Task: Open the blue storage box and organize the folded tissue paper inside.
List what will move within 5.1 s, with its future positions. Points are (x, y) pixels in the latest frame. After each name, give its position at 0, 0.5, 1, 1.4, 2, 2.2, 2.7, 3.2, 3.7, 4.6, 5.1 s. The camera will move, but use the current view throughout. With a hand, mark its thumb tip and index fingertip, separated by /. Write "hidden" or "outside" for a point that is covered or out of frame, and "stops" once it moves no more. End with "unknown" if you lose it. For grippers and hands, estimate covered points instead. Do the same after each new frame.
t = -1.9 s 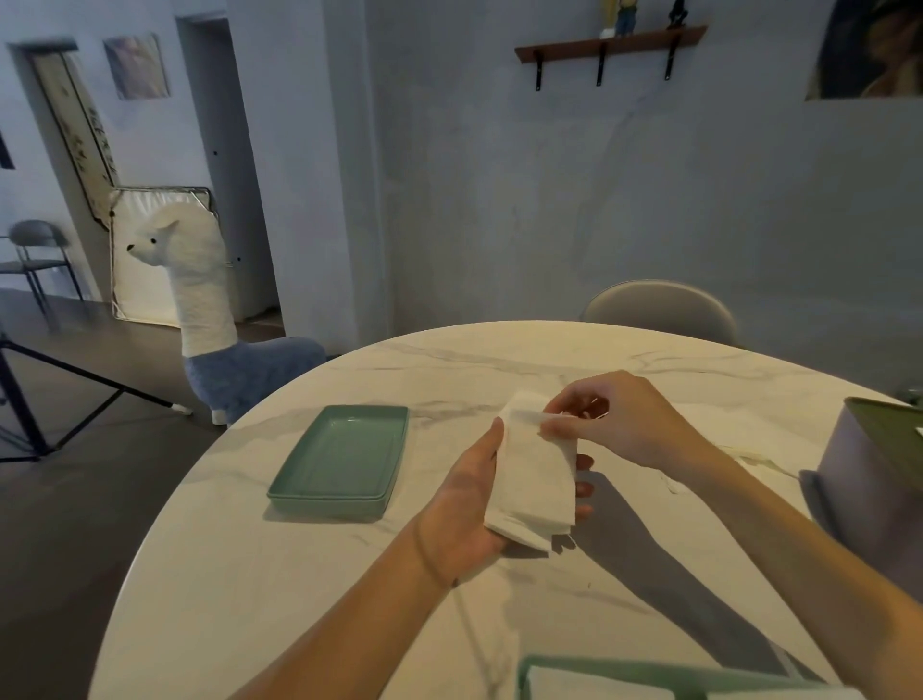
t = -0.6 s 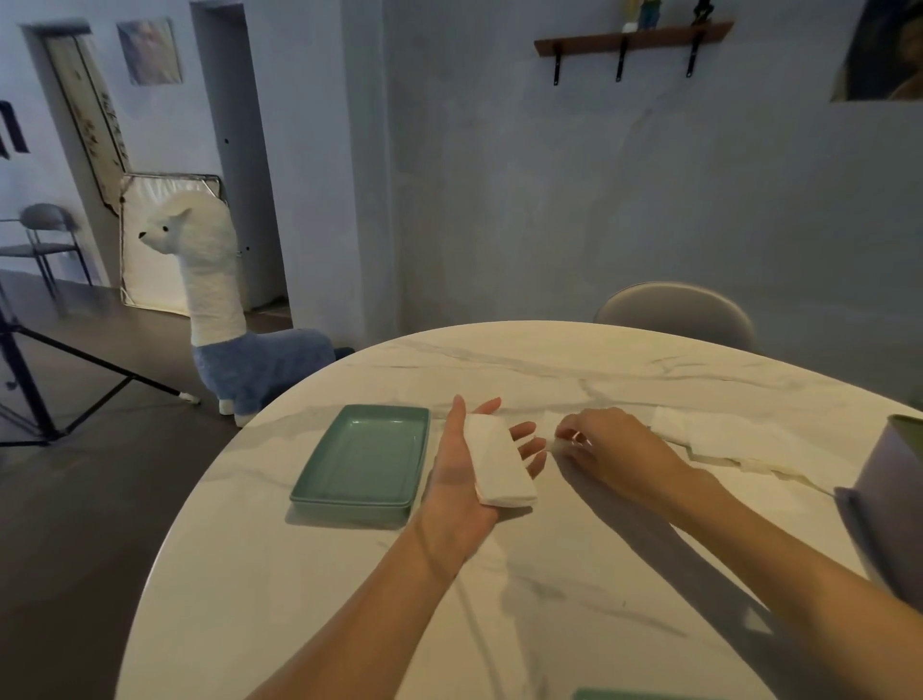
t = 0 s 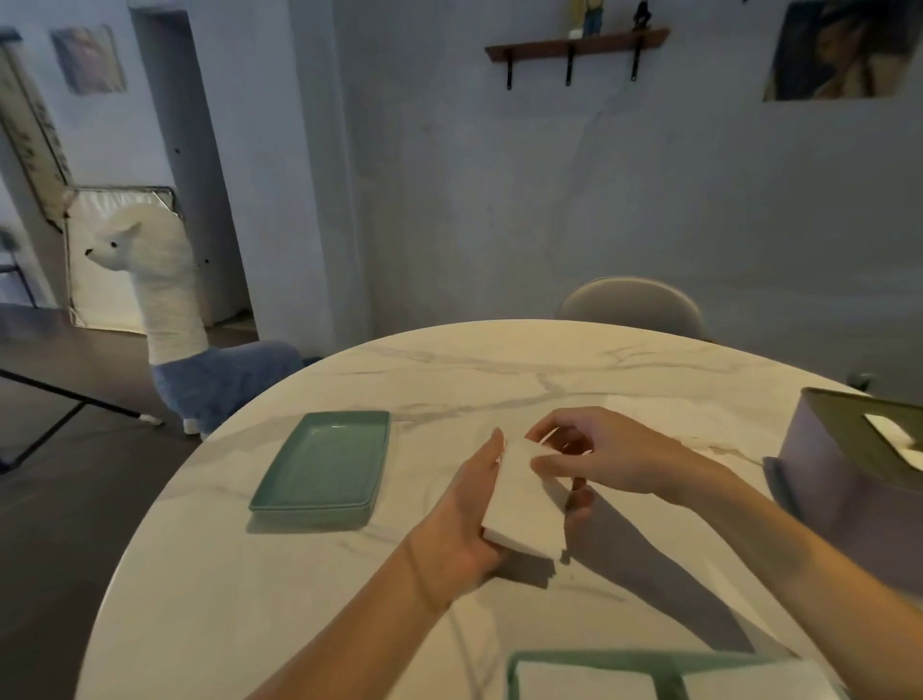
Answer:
stack of folded white tissues: (525, 501) (513, 484) (510, 481) (505, 479) (513, 478) (518, 483) (507, 479) (526, 493) (523, 457) (509, 473) (506, 470)
folded white tissue: (637, 408) (637, 408) (606, 434) (598, 438) (536, 465) (550, 482) (569, 403) (532, 479) hidden hidden hidden
left hand: (507, 423)/(558, 454) (546, 435)/(548, 441) (537, 431)/(549, 453) (525, 432)/(548, 462) (477, 412)/(526, 428) (518, 437)/(538, 444) (498, 426)/(538, 441) (547, 421)/(561, 442) (511, 427)/(501, 418) (478, 411)/(487, 415) (485, 402)/(485, 411)
right hand: (525, 457)/(523, 443) (603, 426)/(639, 398) (600, 447)/(615, 416) (603, 441)/(610, 434) (523, 416)/(529, 434) (530, 437)/(540, 444) (575, 359)/(556, 367) (522, 455)/(520, 412) (543, 479)/(537, 429) (511, 471)/(507, 411) (513, 479)/(512, 414)

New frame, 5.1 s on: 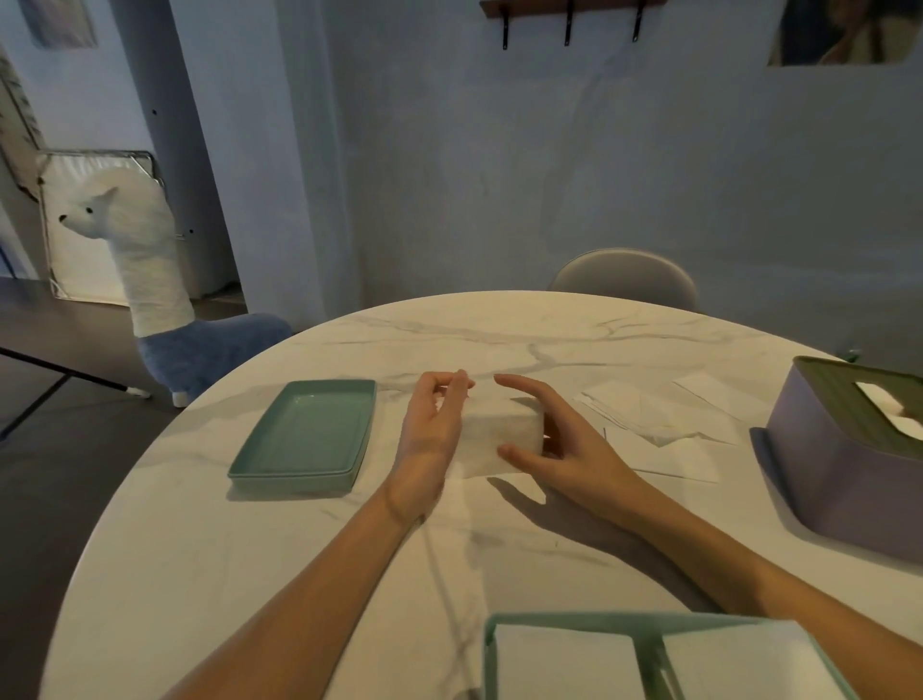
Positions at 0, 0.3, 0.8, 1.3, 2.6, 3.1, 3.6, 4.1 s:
stack of folded white tissues: (493, 437) (490, 431) (494, 426) (531, 411) (695, 574) (686, 657) (680, 677) (693, 695)
left hand: (472, 368)/(473, 378) (479, 440)/(473, 412) (468, 420)/(463, 395) (527, 434)/(512, 411) outside/(694, 573) outside/(718, 654) outside/(768, 682) outside/(757, 597)
right hand: (500, 447)/(500, 381) (522, 441)/(515, 412) (535, 428)/(531, 402) (580, 399)/(561, 387) (862, 534)/(788, 532) (769, 630)/(769, 609) outside (891, 696)/(807, 595)

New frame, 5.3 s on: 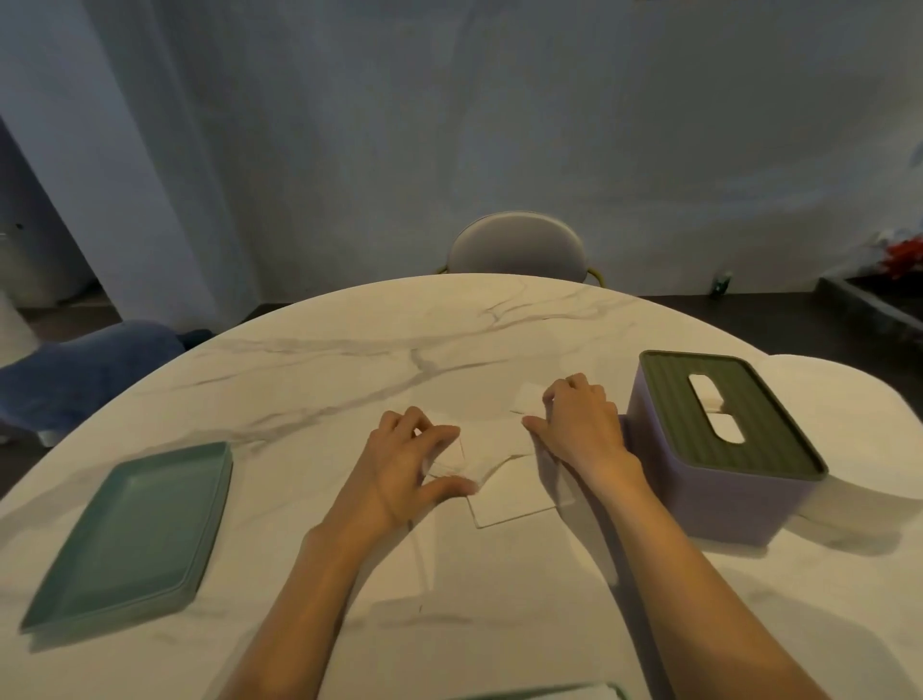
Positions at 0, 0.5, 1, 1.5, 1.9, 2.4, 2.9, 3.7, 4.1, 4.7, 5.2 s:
small bunch of white tissues: (464, 447) (405, 409) (409, 471) (434, 499) (440, 497) (439, 499) (381, 458) (364, 390) (366, 373) (385, 383) (388, 384)
folded white tissue: (535, 403) (488, 379) (483, 386) (447, 451) (458, 391) (441, 479) (401, 477) (446, 406) (434, 409) (447, 386) (455, 380)
left hand: (476, 482)/(456, 436) (403, 413)/(400, 421) (392, 405)/(430, 414) (401, 387)/(494, 437) (481, 468)/(495, 448) (405, 390)/(478, 409) (363, 388)/(369, 376) (411, 390)/(387, 355) (410, 370)/(387, 337) (429, 388)/(422, 361) (435, 391)/(425, 360)
right hand: (526, 410)/(550, 395) (529, 357)/(526, 355) (483, 367)/(488, 374) (429, 417)/(438, 403) (485, 352)/(485, 352) (411, 416)/(402, 405) (401, 466)/(418, 433) (446, 371)/(433, 341) (443, 372)/(432, 340) (455, 343)/(448, 344) (475, 330)/(477, 365)

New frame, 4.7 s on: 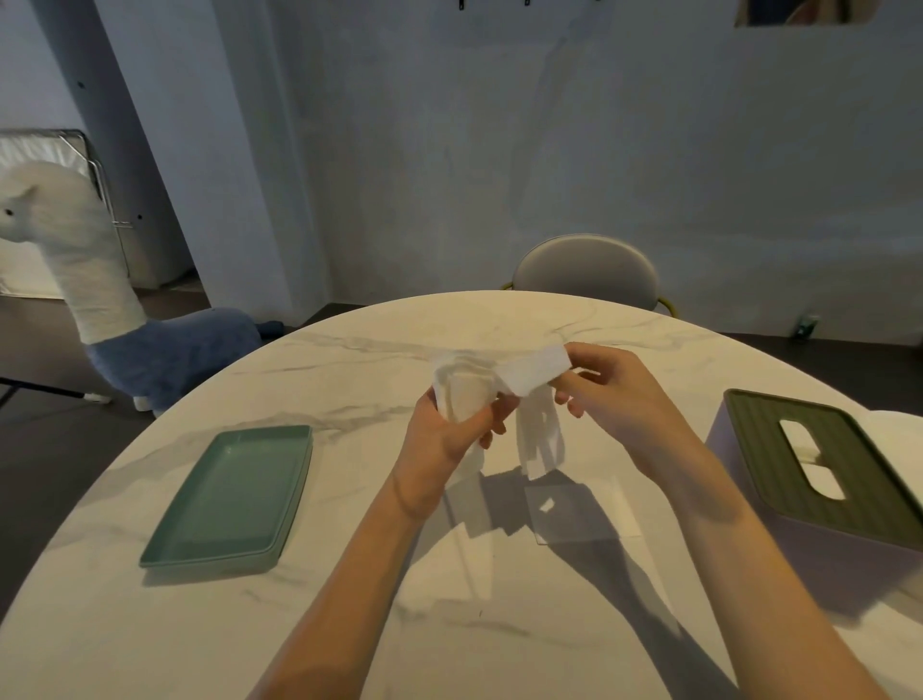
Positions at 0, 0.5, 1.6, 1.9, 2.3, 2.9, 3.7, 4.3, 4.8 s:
small bunch of white tissues: (464, 390) (468, 391) (473, 455) (483, 475) (460, 468) (486, 501) (493, 442) (479, 449) (474, 456)
folded white tissue: (535, 400) (542, 395) (522, 468) hidden hidden hidden hidden hidden hidden
folded white tissue: (581, 508) (581, 508) (581, 508) (581, 508) (587, 524) (491, 495) hidden hidden hidden
left hand: (511, 399)/(503, 373) (517, 403)/(507, 372) (460, 389)/(522, 408) (508, 420)/(518, 417) (472, 411)/(483, 418) (480, 400)/(545, 452) (479, 413)/(473, 420) (437, 401)/(439, 410) (435, 422)/(440, 406)
right hand: (540, 359)/(534, 359) (560, 348)/(556, 383) (510, 397)/(504, 395) (532, 430)/(539, 421) (548, 549)/(575, 517) (481, 448)/(485, 436) (513, 461)/(512, 413) (472, 455)/(512, 376) (465, 460)/(493, 384)

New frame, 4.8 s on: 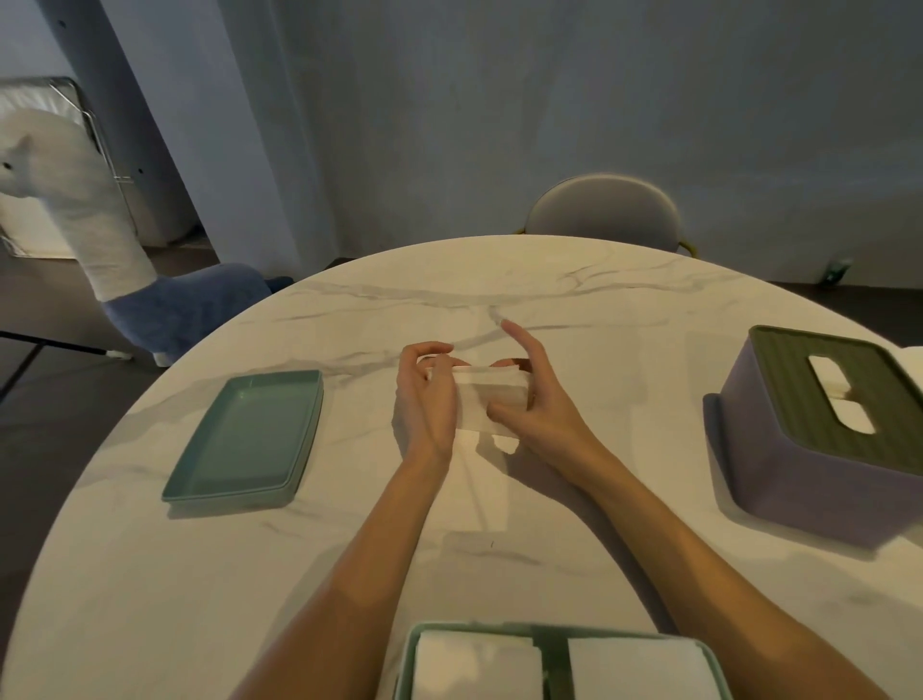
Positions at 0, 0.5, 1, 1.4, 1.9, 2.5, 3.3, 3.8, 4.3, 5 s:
small bunch of white tissues: (485, 397) (494, 388) (508, 421) (524, 429) (523, 442) (524, 427) (515, 390) (509, 391) (566, 430) outside
left hand: (444, 364)/(449, 348) (496, 394)/(479, 371) (542, 418)/(559, 412) (560, 430)/(578, 420) (553, 392)/(575, 410) (539, 361)/(582, 395) (486, 351)/(498, 361) (492, 384)/(485, 370) (541, 429)/(517, 407) outside
right hand: (475, 400)/(503, 324) (515, 400)/(520, 368) (522, 381)/(519, 355) (544, 350)/(535, 354) (551, 308)/(534, 317) (523, 372)/(529, 364) (535, 400)/(539, 342) (538, 392)/(534, 365) (644, 391)/(611, 381) (491, 687)/(505, 620)

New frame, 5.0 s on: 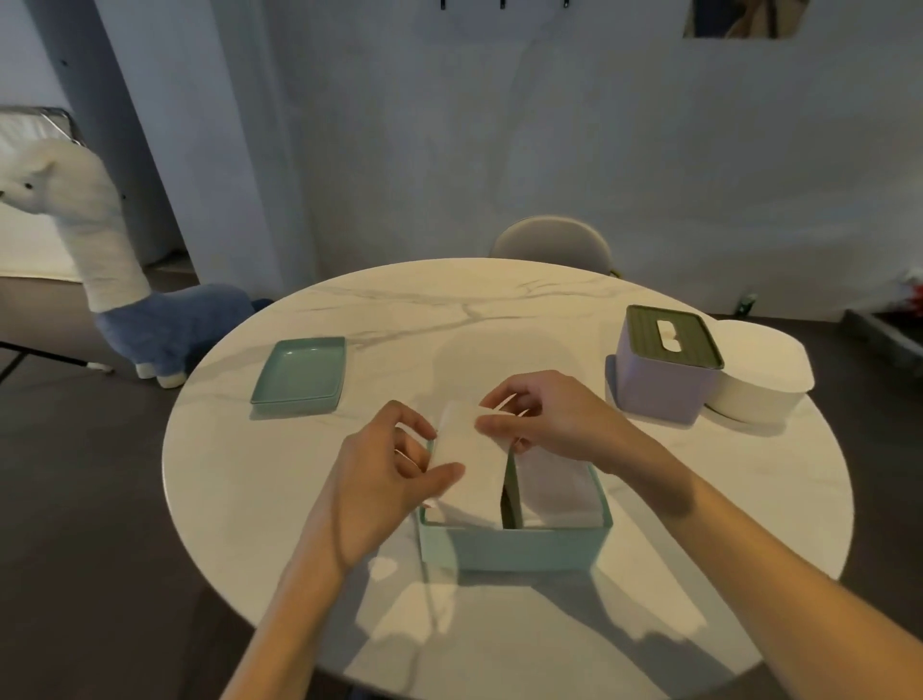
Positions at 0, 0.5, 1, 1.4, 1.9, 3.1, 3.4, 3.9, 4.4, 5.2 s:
teal box lid: (301, 374) (301, 374) (301, 374) (301, 374) (375, 343) (513, 464) (513, 468) (519, 469) stops
left hand: (466, 467)/(434, 438) (463, 486)/(426, 451) (470, 505)/(469, 444) (362, 423)/(354, 387) (374, 353)/(376, 327) (458, 529)/(484, 399) (450, 529)/(483, 410) (458, 532)/(486, 420) stops
right hand: (473, 418)/(478, 408) (454, 443)/(470, 422) (523, 501)/(516, 450) (509, 429)/(511, 412) (512, 395)/(514, 354) (578, 528)/(547, 412) (584, 536)/(543, 411) (595, 532)/(543, 408) (597, 531)/(542, 407) (598, 537)/(549, 409)

